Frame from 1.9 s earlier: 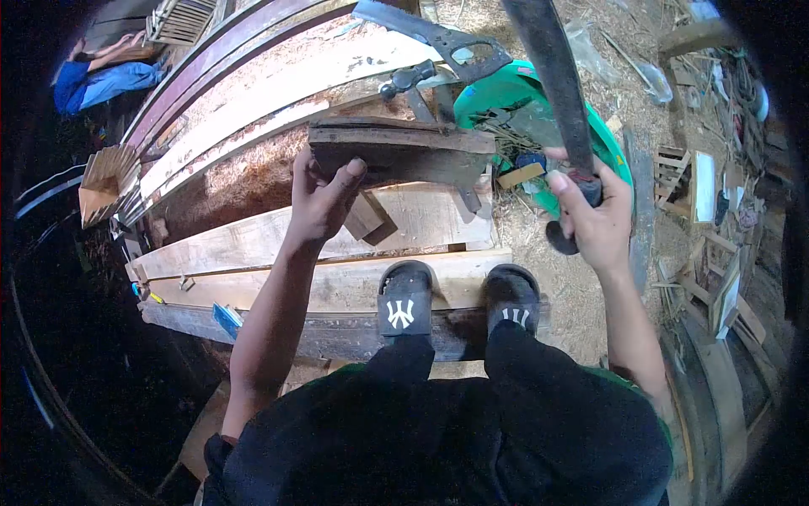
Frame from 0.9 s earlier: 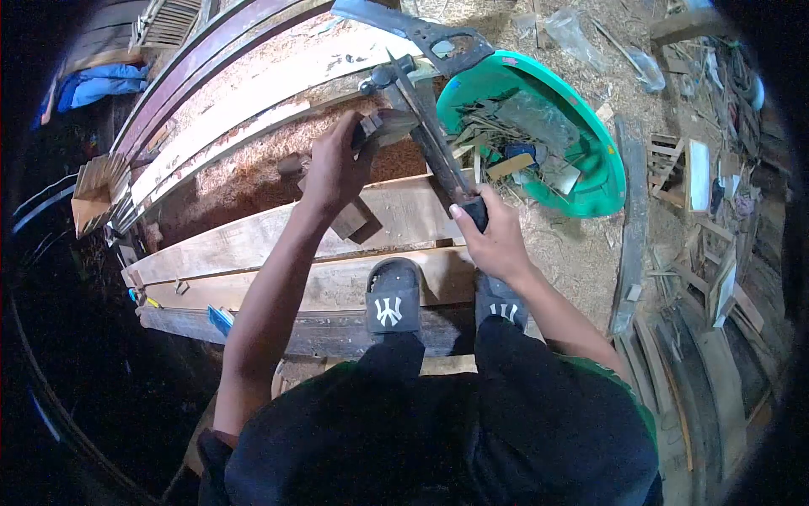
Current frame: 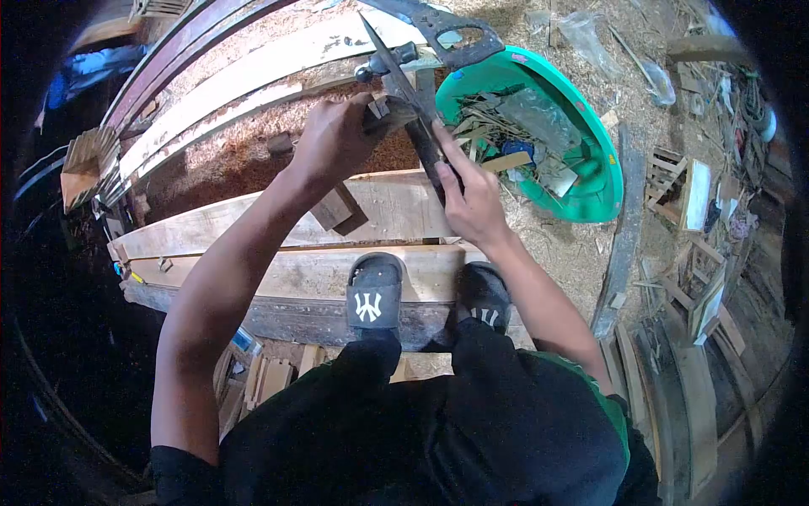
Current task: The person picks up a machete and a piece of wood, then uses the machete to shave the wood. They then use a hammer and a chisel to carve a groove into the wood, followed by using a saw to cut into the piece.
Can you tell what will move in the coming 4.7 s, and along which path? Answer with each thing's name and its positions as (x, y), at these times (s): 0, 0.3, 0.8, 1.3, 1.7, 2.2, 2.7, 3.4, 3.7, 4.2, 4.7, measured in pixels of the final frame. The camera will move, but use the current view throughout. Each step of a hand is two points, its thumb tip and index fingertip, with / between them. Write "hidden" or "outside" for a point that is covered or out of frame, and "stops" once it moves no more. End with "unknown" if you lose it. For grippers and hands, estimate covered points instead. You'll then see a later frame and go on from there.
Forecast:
grooved wooden block: (387, 114) (387, 114) (387, 119) (391, 120) (393, 119) (387, 121) (375, 128) (381, 188) (385, 196) (383, 202) (336, 121)
black-handled machete: (411, 99) (412, 99) (457, 87) (424, 109) (451, 101) (450, 95) (540, 87) (577, 105) (587, 113) (588, 122) (583, 141)
left hand: (381, 126)/(374, 111) (383, 129)/(374, 113) (385, 128)/(370, 119) (383, 134)/(375, 116) (388, 132)/(374, 120) (382, 134)/(369, 121) (365, 154)/(354, 116) (370, 215)/(354, 158) (370, 220)/(355, 165) (370, 228)/(352, 175) (305, 171)/(284, 131)
right hand: (443, 165)/(442, 122) (442, 168)/(441, 130) (463, 159)/(464, 115) (450, 171)/(449, 126) (459, 180)/(471, 136) (465, 173)/(475, 130) (506, 149)/(511, 139) (509, 196)/(518, 166) (512, 205)/(525, 172) (534, 201)/(534, 173) (579, 236)/(533, 205)

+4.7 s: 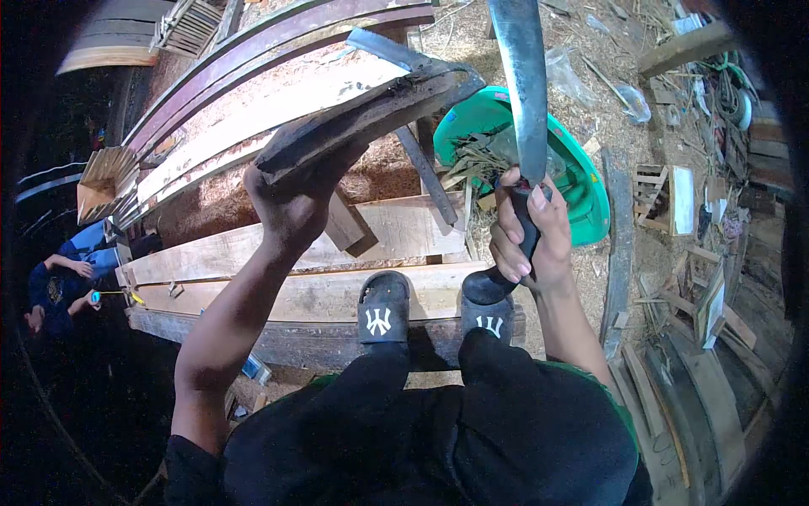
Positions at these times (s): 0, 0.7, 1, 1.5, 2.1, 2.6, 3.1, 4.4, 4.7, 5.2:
grooved wooden block: (369, 120) (364, 123) (354, 121) (325, 117) (290, 104) (282, 102) (277, 98) (303, 98) (305, 91) (330, 87)
black-handled machete: (530, 120) (522, 114) (518, 94) (518, 22) (513, 74) (482, 77) (455, 95) (462, 104) (453, 119) (495, 84)
left hand: (347, 152)/(333, 125) (352, 166)/(327, 123) (349, 150)/(334, 117) (322, 143)/(311, 113) (299, 125)/(288, 101) (289, 125)/(277, 99) (291, 107)/(282, 91) (314, 109)/(301, 92) (315, 103)/(304, 90) (333, 112)/(312, 79)
right hand: (542, 186)/(505, 172) (542, 211)/(502, 191) (559, 212)/(523, 192) (599, 128)/(589, 83) (642, 158)/(611, 87) (622, 160)/(589, 103) (553, 204)/(530, 147) (553, 202)/(536, 148) (523, 223)/(514, 170) (541, 188)/(532, 153)

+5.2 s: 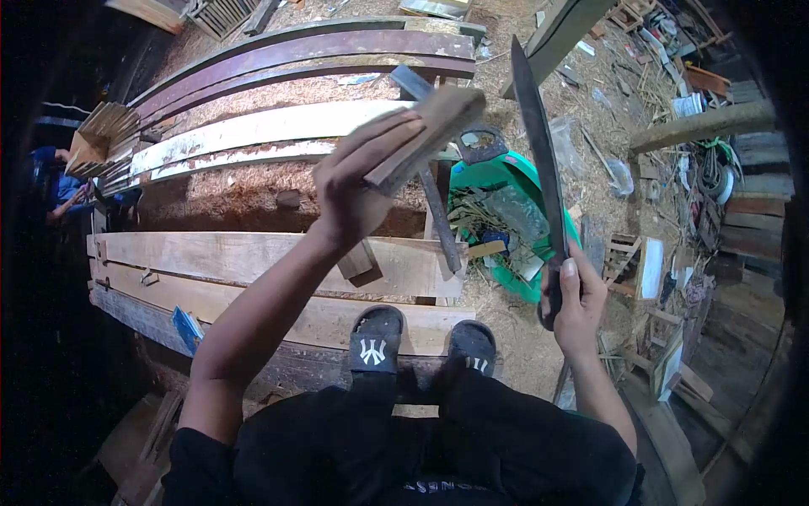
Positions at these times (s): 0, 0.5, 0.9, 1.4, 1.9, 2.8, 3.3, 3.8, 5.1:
grooved wooden block: (426, 135) (419, 132) (409, 139) (393, 144) (394, 147) (406, 160) (406, 168) (406, 177) (371, 165)
black-handled machete: (547, 171) (551, 181) (541, 185) (515, 206) (513, 214) (525, 222) (516, 223) (508, 235) (465, 232)
left hand: (418, 157)/(416, 123) (409, 172)/(415, 147) (403, 159)/(400, 124) (398, 161)/(393, 123) (400, 168)/(395, 129) (415, 182)/(407, 149) (413, 188)/(408, 163) (416, 196)/(408, 169) (343, 130)/(359, 139)
right hand: (567, 260)/(559, 230) (564, 275)/(545, 250) (569, 280)/(550, 262) (564, 287)/(538, 274) (567, 280)/(538, 273) (572, 267)/(560, 298) (562, 267)/(551, 299) (552, 271)/(543, 308) (493, 318)/(496, 271)

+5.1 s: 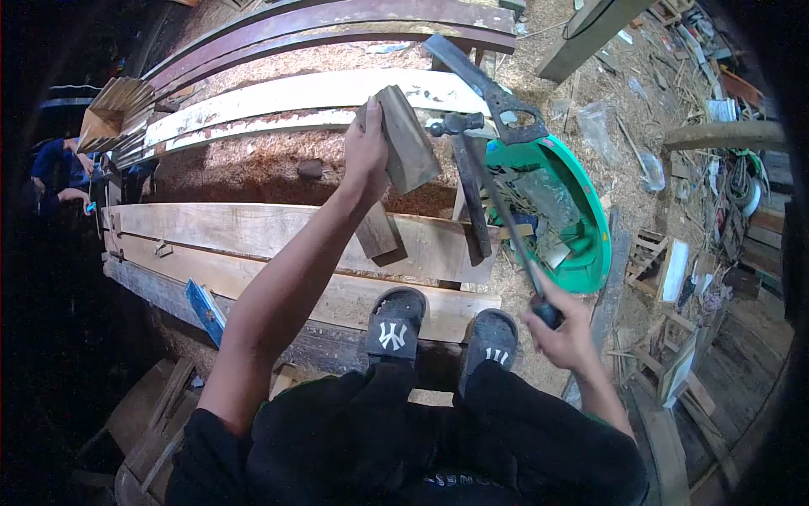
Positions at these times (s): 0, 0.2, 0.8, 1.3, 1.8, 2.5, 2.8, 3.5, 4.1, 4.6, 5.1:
grooved wooden block: (403, 139) (410, 136) (409, 131) (407, 134) (407, 126) (408, 121) (407, 124) (409, 122) (410, 122) (409, 121) (426, 121)
black-handled machete: (503, 221) (491, 224) (489, 217) (486, 218) (493, 211) (509, 201) (496, 207) (494, 200) (517, 203) (501, 206) (503, 189)
left hand: (372, 100)/(390, 110) (381, 93)/(392, 103) (380, 85)/(399, 95) (374, 89)/(400, 101) (369, 81)/(393, 94) (362, 82)/(391, 85) (362, 84)/(384, 88) (364, 81)/(386, 83) (360, 80)/(387, 83) (359, 79)/(380, 78) (372, 79)/(385, 85)
right hand: (525, 318)/(532, 267) (523, 312)/(526, 266) (522, 313)/(521, 264) (524, 321)/(520, 265) (514, 306)/(515, 258) (535, 305)/(538, 252) (530, 305)/(531, 254) (520, 310)/(523, 256) (541, 309)/(546, 259) (534, 316)/(533, 265) (513, 297)/(520, 243)

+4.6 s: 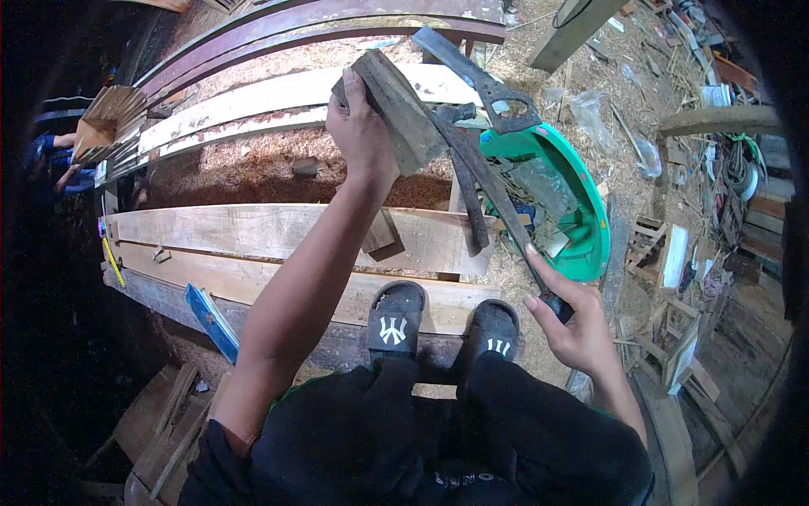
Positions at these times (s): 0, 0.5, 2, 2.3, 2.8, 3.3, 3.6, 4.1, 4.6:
grooved wooden block: (399, 113) (417, 112) (407, 114) (409, 115) (432, 131) (447, 144) (452, 146) (446, 165) (420, 145)
black-handled machete: (494, 192) (495, 174) (433, 199) stops
left hand: (347, 73)/(368, 72) (360, 72)/(374, 79) (345, 77)/(387, 72) (352, 76)/(389, 74) (389, 80)/(421, 87) (411, 89)/(432, 100) (423, 89)/(438, 100) (425, 113)/(439, 125) (394, 103)/(414, 114)
right hand: (533, 304)/(530, 251) (511, 285)/(516, 230) (428, 232)/(445, 188) (430, 234)/(442, 196) (474, 147)/(469, 136) (484, 156)/(489, 157) (488, 160)/(493, 159) (477, 179)/(478, 181) (499, 171)/(494, 177)

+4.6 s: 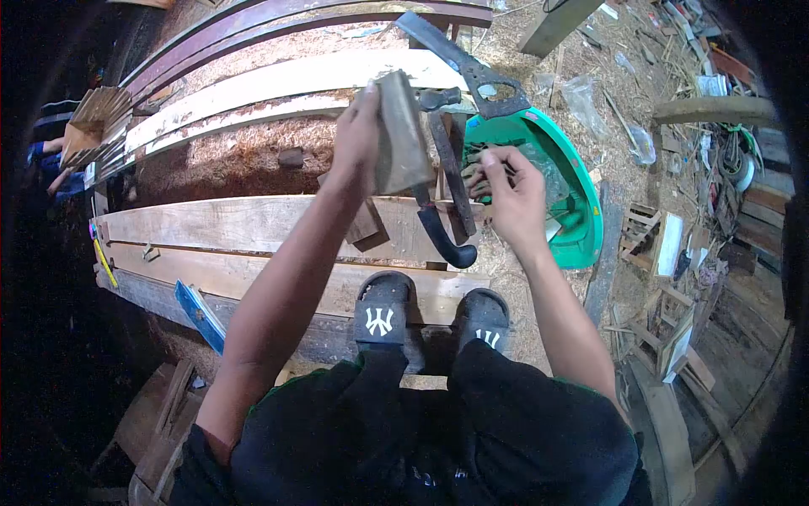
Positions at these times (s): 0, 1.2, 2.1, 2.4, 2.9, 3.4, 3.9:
grooved wooden block: (399, 132) (369, 144) (375, 152) (377, 150) (376, 142) (377, 149) (377, 151)
ball-peen hammer: (441, 138) (462, 145) (441, 158) (433, 164) (452, 159) (467, 162) (455, 154)
left hand: (371, 89)/(394, 100) (357, 117)/(378, 124) (371, 125)/(389, 135) (373, 122)/(395, 131) (368, 114)/(391, 122) (371, 126)/(392, 124) (372, 129)/(391, 130)
right hand: (483, 156)/(477, 162) (464, 187)/(461, 174) (472, 209)/(468, 176) (464, 209)/(462, 173) (472, 212)/(476, 173) (482, 202)/(486, 166) (488, 199)/(487, 162)

